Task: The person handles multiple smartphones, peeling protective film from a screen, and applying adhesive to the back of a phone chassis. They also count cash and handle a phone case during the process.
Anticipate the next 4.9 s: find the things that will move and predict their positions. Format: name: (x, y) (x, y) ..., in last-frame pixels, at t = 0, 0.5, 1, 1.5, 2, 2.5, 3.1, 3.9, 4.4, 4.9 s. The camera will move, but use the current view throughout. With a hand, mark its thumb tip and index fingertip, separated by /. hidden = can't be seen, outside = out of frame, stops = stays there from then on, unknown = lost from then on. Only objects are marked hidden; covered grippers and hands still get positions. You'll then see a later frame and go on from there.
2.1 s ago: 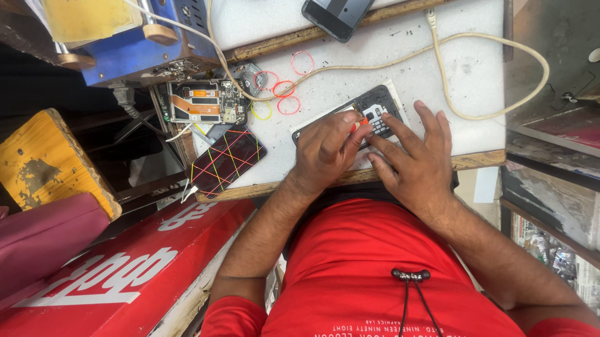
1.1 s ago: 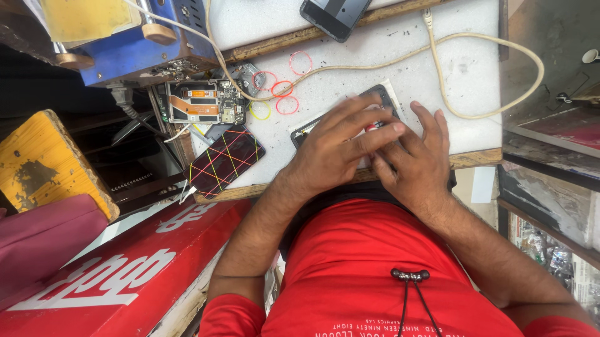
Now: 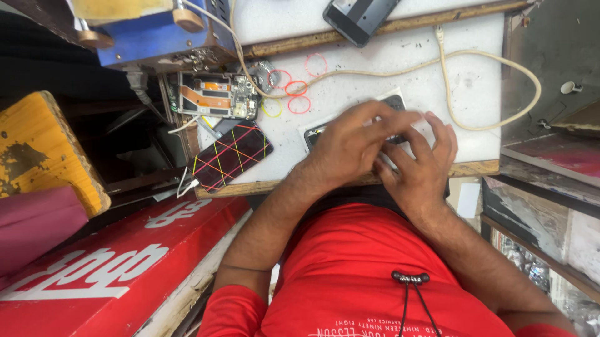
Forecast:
red-handled screwdriver: hidden hidden hidden (391, 124) (364, 120) (338, 116) (360, 120) (338, 126) (130, 173) (120, 154)
bunch of purple and orange banknotes: hidden hidden hidden hidden hidden outside (415, 121) (388, 134) (20, 161) (13, 140)
single orange banknote: hidden hidden hidden hidden hidden hidden hidden (431, 136) (512, 186) (450, 214)
left hand: (392, 131)/(422, 110) (393, 128)/(423, 106) (388, 143)/(422, 122) (394, 145)/(422, 126) (394, 148)/(422, 128) (353, 117)/(359, 95) (385, 119)/(371, 100) (366, 125)/(365, 122) (69, 153)/(50, 132) (54, 128)/(53, 112)
right hand: (379, 160)/(385, 147) (382, 156)/(389, 143) (387, 154)/(397, 127) (397, 150)/(402, 128) (404, 151)/(406, 134) outside (409, 120)/(407, 94) (433, 122)/(410, 105) (513, 191)/(500, 174) (442, 218)/(444, 196)

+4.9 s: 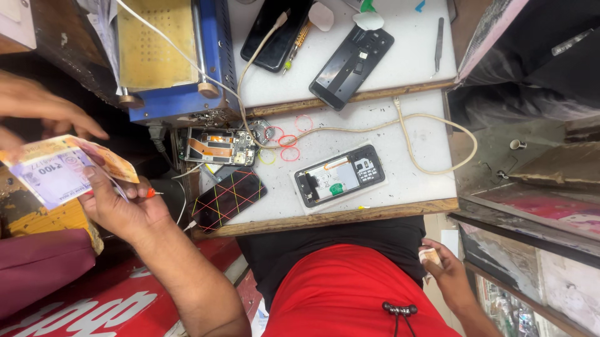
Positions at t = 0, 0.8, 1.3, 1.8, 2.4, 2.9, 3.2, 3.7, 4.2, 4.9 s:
red-handled screwdriver: (133, 191) (377, 261) (436, 264) (436, 304) (329, 163) (310, 100) (319, 42) (311, 58) (308, 55) (345, 169)
single orange banknote: (429, 256) (449, 274) (422, 292) hidden hidden hidden hidden hidden hidden hidden
black phone back cover: (352, 66) (352, 66) (352, 66) (352, 66) (352, 66) (352, 66) (352, 66) (353, 75) (347, 80) (344, 86)
left hand: (83, 165)/(82, 152) (388, 277)/(388, 267) (434, 276)/(431, 268) (425, 307)/(438, 301) (336, 169)/(333, 150) (319, 105)/(291, 76) (330, 42)/(301, 18) (326, 59)/(293, 32) (321, 56)/(279, 30) (357, 177)/(331, 148)
right hand: (422, 260)/(422, 240) (444, 275)/(443, 268) (423, 290)/(419, 288) (418, 264)/(428, 257) (439, 259)/(423, 239) (393, 174)/(386, 166) (397, 174)/(391, 168) (395, 174)/(390, 167) (392, 172)/(389, 164) (376, 186)/(381, 174)

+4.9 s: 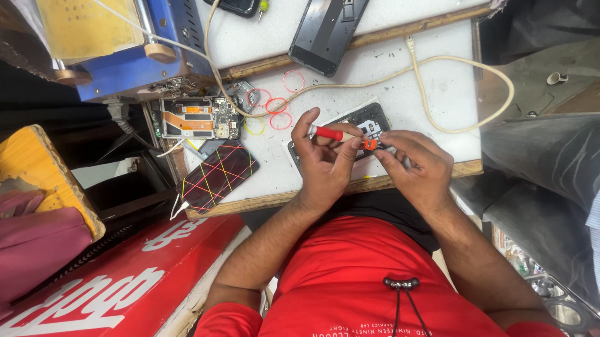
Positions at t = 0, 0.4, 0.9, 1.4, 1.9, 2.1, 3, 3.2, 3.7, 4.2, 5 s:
red-handled screwdriver: (339, 136) (342, 144) (353, 154) (366, 153) (347, 159) (354, 158) hidden hidden (363, 154) (364, 156) (379, 165)
left hand: (355, 143)/(320, 112) (359, 150)/(324, 125) (370, 156)/(342, 141) (382, 156)/(358, 143) (366, 156)/(338, 146) (371, 160)/(349, 149) (370, 164)/(401, 152) (371, 164)/(397, 149) (368, 163)/(399, 154) (372, 173)/(398, 161) (378, 177)/(406, 169)
right hand: (378, 151)/(384, 138) (380, 149)/(384, 144) (381, 151)/(383, 145) (386, 148)/(386, 143) (406, 138)/(400, 127) (411, 141)/(397, 130) (432, 206)/(428, 198) (427, 224)/(429, 198) (438, 222)/(433, 200) (447, 228)/(430, 208) (381, 151)/(379, 136)

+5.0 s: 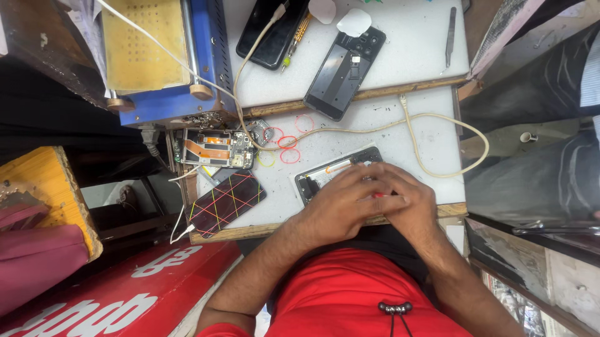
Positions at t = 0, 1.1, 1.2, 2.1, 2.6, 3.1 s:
red-handled screwdriver: (379, 196) (329, 31) (327, 32) (344, 117) (349, 163) (368, 182)
black phone back cover: (344, 72) (359, 75) (360, 74) (355, 81) stops
left hand: (377, 207)/(402, 200) (334, 37)/outside (334, 39)/outside (352, 125)/(324, 81) (356, 173)/(336, 136) (370, 187)/(364, 169)
right hand: (379, 185)/(377, 172) (394, 180)/(387, 168) (396, 178)/(390, 167) (393, 177)/(396, 161) (380, 181)/(383, 175) (377, 183)/(379, 178)

